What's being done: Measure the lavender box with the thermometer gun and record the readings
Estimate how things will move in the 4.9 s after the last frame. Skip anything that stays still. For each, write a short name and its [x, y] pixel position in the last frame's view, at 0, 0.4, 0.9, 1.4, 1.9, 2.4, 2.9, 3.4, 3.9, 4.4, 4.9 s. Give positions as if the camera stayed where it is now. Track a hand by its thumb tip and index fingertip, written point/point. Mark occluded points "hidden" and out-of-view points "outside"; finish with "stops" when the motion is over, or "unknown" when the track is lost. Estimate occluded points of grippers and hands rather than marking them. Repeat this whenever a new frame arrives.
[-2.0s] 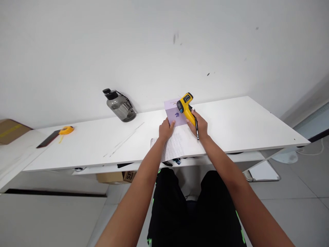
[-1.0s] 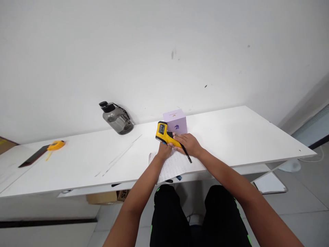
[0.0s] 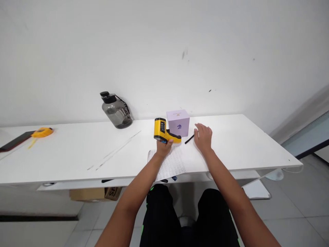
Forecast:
yellow and black thermometer gun: [164, 132] [169, 131] [175, 132] [182, 131] [182, 130] [184, 130] [186, 130] stops
black pen: [190, 139] [197, 135] stops
left hand: [173, 139]/[171, 133] [178, 142]/[177, 139] [180, 143]/[174, 134] [176, 136]/[165, 126] [178, 134]/[165, 122] [174, 127]/[169, 128] [172, 126]/[164, 126] [171, 127]/[163, 125] [174, 127]/[164, 124] stops
right hand: [195, 133]/[192, 127] [177, 147]/[172, 134] [179, 143]/[178, 130] [180, 139]/[182, 131] [182, 139]/[187, 126] [184, 141]/[189, 125] [183, 139]/[188, 125] [182, 137]/[188, 125] [181, 136]/[187, 126] [181, 135]/[186, 127] [180, 136]/[185, 130]

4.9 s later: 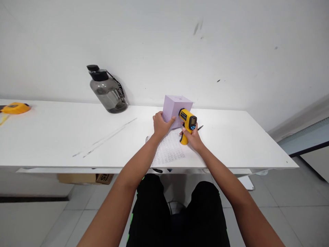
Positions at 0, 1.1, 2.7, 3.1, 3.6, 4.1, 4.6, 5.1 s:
yellow and black thermometer gun: [188, 123] [187, 122] hidden [212, 115] [218, 114] [216, 119] [217, 116] [236, 114]

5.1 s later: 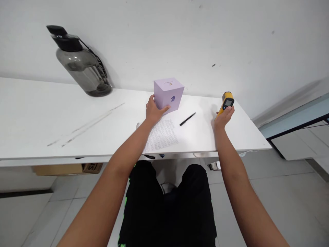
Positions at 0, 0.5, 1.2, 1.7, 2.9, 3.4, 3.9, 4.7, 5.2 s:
yellow and black thermometer gun: [227, 102] [230, 103] [225, 102] [223, 102] [204, 107] [208, 111] stops
right hand: [233, 107]/[228, 100] [236, 108]/[232, 101] [230, 107]/[227, 98] [228, 105]/[227, 98] [202, 111]/[205, 107] [193, 116]/[191, 110] [186, 115]/[193, 119] [171, 119]/[174, 128] [171, 120]/[175, 129]

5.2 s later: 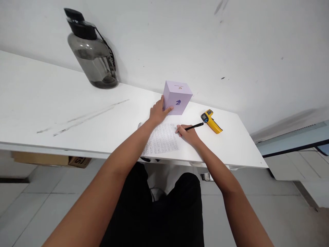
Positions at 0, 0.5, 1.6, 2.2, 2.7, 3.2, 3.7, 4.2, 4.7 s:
yellow and black thermometer gun: [211, 121] [211, 121] [211, 121] [211, 121] [211, 121] [211, 121] [207, 118] [200, 110] [190, 113]
black pen: [191, 127] [190, 127] [192, 127] [190, 127] [195, 128] [180, 128] [173, 130] stops
right hand: [173, 126]/[176, 135] [174, 125]/[176, 134] [175, 125]/[177, 134] [175, 123]/[178, 134] [180, 120]/[180, 130] [184, 125]/[179, 116] [201, 122]/[206, 120] [195, 115]/[200, 111] [177, 112]/[181, 111]

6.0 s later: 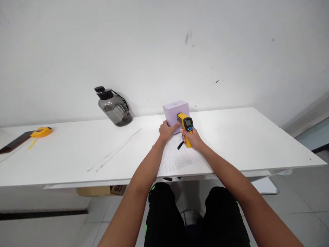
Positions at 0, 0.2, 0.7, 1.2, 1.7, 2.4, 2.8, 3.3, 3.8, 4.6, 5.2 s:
yellow and black thermometer gun: [187, 127] [187, 127] [187, 127] [187, 126] [187, 124] [198, 116] [199, 116] [198, 116] [199, 117] [197, 117] [196, 117]
right hand: [176, 129]/[183, 130] [177, 129]/[183, 130] [177, 130]/[183, 129] [177, 130]/[183, 129] [178, 129]/[185, 127] [187, 120]/[194, 121] [187, 119]/[193, 119] [185, 120]/[192, 119] [188, 119]/[193, 120] [186, 120]/[191, 121] [185, 120]/[191, 121]

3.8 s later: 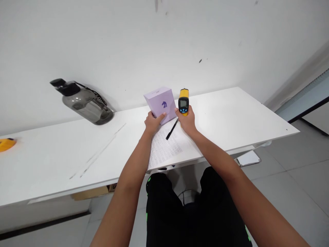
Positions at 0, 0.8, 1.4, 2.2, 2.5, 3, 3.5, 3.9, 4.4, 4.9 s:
yellow and black thermometer gun: [184, 103] [181, 104] [180, 104] [202, 94] [191, 106] [190, 106] [192, 112] stops
right hand: [173, 107]/[179, 107] [170, 108]/[177, 109] [170, 109]/[177, 109] [197, 103]/[204, 96] [189, 114]/[194, 105] [189, 114]/[186, 112] [178, 125]/[177, 124] [171, 127]/[176, 134] [171, 132]/[182, 134] [173, 132]/[184, 133]

